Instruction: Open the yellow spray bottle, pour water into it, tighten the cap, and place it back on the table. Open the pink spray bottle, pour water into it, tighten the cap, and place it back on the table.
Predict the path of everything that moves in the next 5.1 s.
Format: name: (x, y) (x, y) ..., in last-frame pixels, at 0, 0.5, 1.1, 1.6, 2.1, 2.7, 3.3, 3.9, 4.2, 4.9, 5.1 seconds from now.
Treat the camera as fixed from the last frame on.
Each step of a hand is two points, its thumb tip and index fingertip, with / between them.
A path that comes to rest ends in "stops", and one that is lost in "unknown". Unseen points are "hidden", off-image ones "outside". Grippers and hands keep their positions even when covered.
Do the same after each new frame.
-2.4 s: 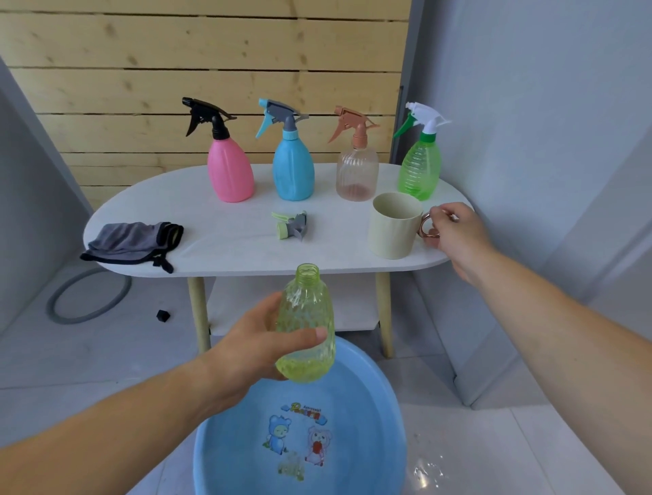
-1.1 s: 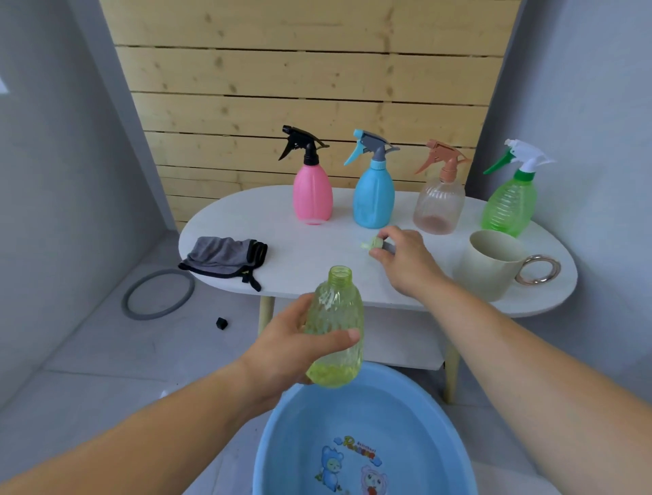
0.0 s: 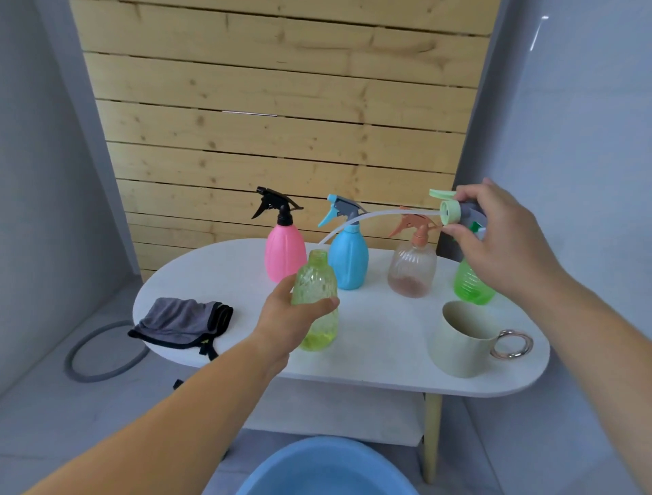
yellow translucent spray bottle: (316, 301) (321, 302) (324, 302) (328, 305) (339, 306) (341, 305) (339, 306) (330, 304) (256, 257) (224, 243) (224, 243)
grey and pale green spray head: (461, 210) (375, 210) (308, 230) (318, 231) (328, 234) (330, 234) (331, 235) (326, 229) (249, 185) (206, 186) (207, 185)
left hand: (336, 298)/(314, 274) (340, 299)/(317, 271) (341, 307)/(322, 275) (332, 326)/(321, 280) (359, 319)/(330, 277) (358, 316)/(330, 273) (359, 317)/(329, 272) (332, 327)/(324, 282) (255, 278)/(251, 239) (223, 258)/(219, 229) (226, 255)/(209, 229)
right hand: (449, 226)/(453, 203) (383, 238)/(366, 221) (325, 248)/(303, 212) (336, 253)/(319, 224) (328, 259)/(326, 222) (322, 262)/(334, 213) (333, 260)/(330, 234) (356, 286)/(337, 283) (273, 250)/(261, 248) (232, 244)/(221, 228) (238, 240)/(232, 245)

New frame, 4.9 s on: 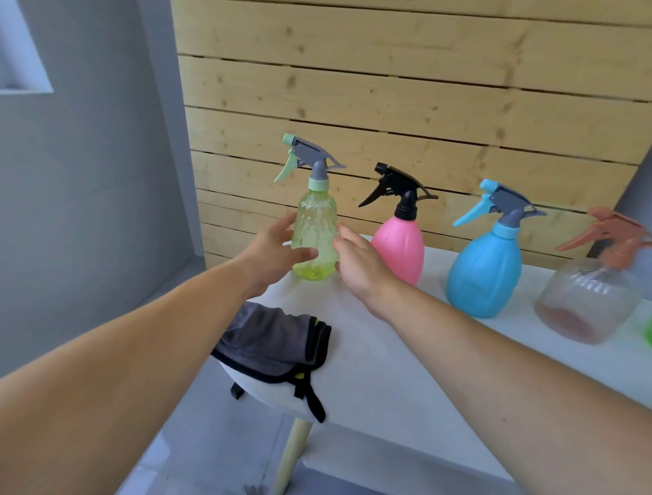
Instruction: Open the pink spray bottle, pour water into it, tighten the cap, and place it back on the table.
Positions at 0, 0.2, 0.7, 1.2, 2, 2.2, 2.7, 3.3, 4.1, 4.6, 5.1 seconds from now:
pink spray bottle: (399, 250) (399, 250) (396, 258) (414, 275) hidden hidden outside outside outside outside outside
black spray head: (399, 187) (399, 187) (399, 189) (446, 188) hidden hidden outside outside outside (576, 377) (538, 394)
left hand: (315, 256)/(311, 217) (320, 251)/(298, 215) (383, 264)/(372, 229) (434, 313)/(396, 237) unknown
right hand: (335, 239)/(318, 216) (345, 234)/(331, 239) (415, 229)/(429, 217) (445, 233)/(435, 240) unknown

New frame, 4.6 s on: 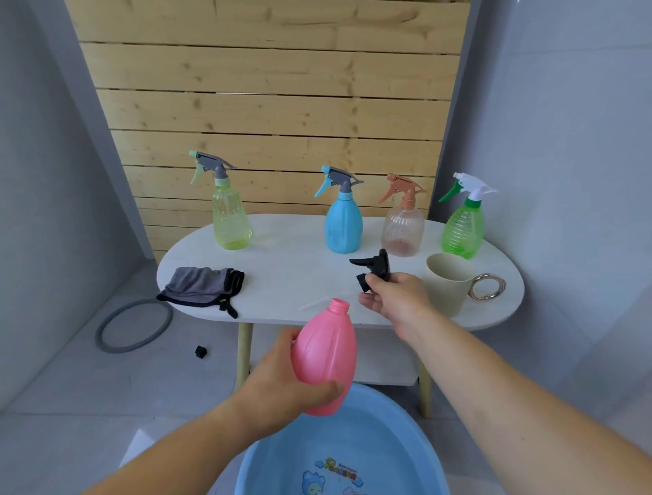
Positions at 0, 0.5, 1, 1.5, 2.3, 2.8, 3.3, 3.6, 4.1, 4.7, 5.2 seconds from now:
pink spray bottle: (326, 357) (326, 359) (360, 356) (383, 360) (366, 426) (326, 471) (320, 481) (319, 475) (318, 463) (300, 394) (323, 397)
black spray head: (374, 268) (360, 283) (357, 289) stops
cream mug with metallic ring handle: (449, 283) (449, 283) (449, 283) (442, 283) (397, 370) (376, 467) (380, 481) (376, 481) (370, 480) (367, 364) (369, 318)
left hand: (342, 393)/(313, 335) (341, 393)/(314, 335) (372, 385)/(349, 331) (399, 398)/(375, 336) (373, 477)/(359, 392) outside/(317, 434) outside/(312, 447) outside/(310, 441) outside/(309, 430) (303, 441)/(297, 358) (332, 446)/(321, 356)
right hand: (368, 277)/(368, 283) (363, 288)/(372, 303) (470, 249)/(461, 248) (485, 287)/(494, 272) (445, 391)/(446, 405) (396, 463)/(407, 486) (393, 474)/outside (389, 475)/outside (391, 473)/(397, 493) (416, 371)/(417, 399) (434, 325)/(433, 358)

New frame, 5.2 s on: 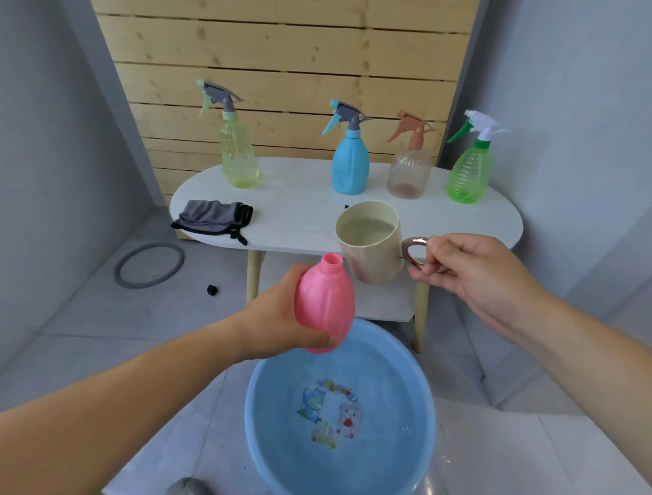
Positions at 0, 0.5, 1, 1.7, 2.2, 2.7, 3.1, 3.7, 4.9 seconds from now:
cream mug with metallic ring handle: (370, 241) (365, 241) (362, 242) (364, 239) (365, 237) (368, 234) (371, 231) (372, 229) (372, 220)
left hand: (331, 341)/(324, 270) (330, 338)/(320, 272) (327, 341)/(318, 274) (329, 343)/(321, 276) (329, 343)/(321, 278) (330, 343)/(321, 278) (332, 347)/(323, 281) stops
right hand: (429, 239)/(426, 265) (421, 237)/(416, 265) (420, 239)/(409, 259) (418, 240)/(412, 262) (416, 239)/(413, 262) (418, 237)/(416, 260) (419, 236)/(416, 254) (421, 238)/(418, 253) (418, 236)/(410, 244)

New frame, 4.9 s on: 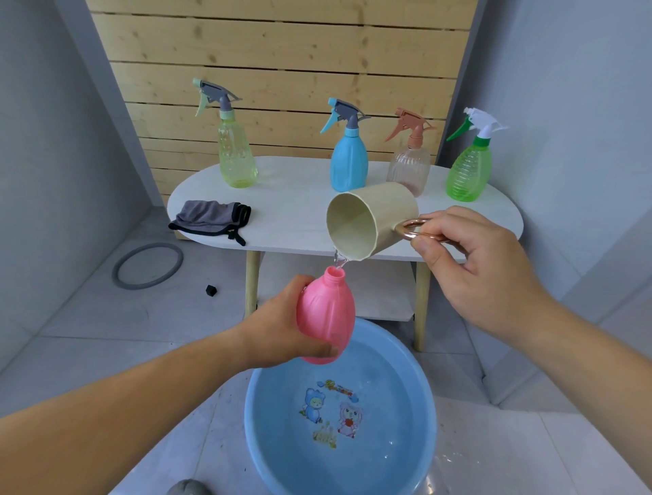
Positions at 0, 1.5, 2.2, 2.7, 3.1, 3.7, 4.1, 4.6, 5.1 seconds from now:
pink spray bottle: (326, 315) (326, 316) (335, 335) (330, 345) (327, 344) (324, 341) (319, 331) (311, 302) (323, 305)
cream mug with metallic ring handle: (371, 220) (355, 219) (368, 341) (369, 390) (367, 386) (360, 391) (352, 365) (383, 273) (369, 237)
left hand: (333, 352)/(323, 285) (333, 351)/(324, 286) (342, 373)/(333, 307) (339, 381)/(333, 319) (337, 380)/(331, 316) (335, 376)/(325, 314) (328, 365)/(319, 304) (327, 338)/(310, 277) (335, 339)/(321, 274)
right hand: (418, 237)/(410, 245) (403, 258)/(405, 260) (384, 323)/(384, 340) (381, 382)/(380, 398) (379, 380)/(381, 398) (372, 382)/(372, 398) (373, 363)/(370, 375) (433, 273)/(427, 291) (433, 239)/(421, 257)

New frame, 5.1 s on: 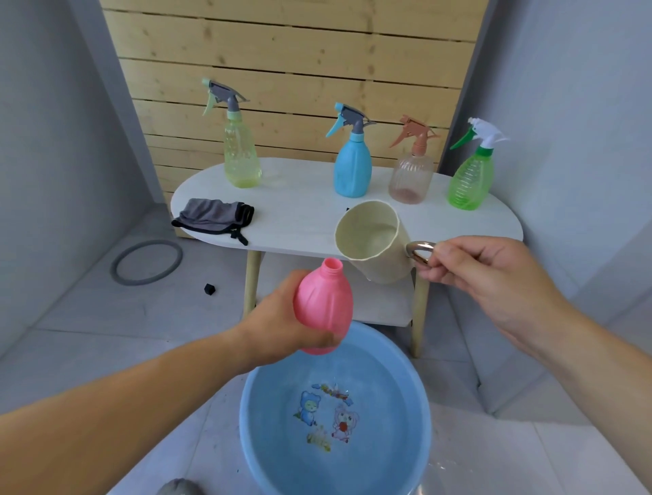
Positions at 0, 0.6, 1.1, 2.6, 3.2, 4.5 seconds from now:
cream mug with metallic ring handle: (373, 241) (371, 237) (371, 234) (377, 228) (374, 225) (369, 234)
right hand: (436, 244)/(424, 262) (424, 245)/(417, 263) (425, 243)/(417, 262) (420, 248)/(412, 252) (422, 251)/(411, 253) (408, 256)/(402, 268)

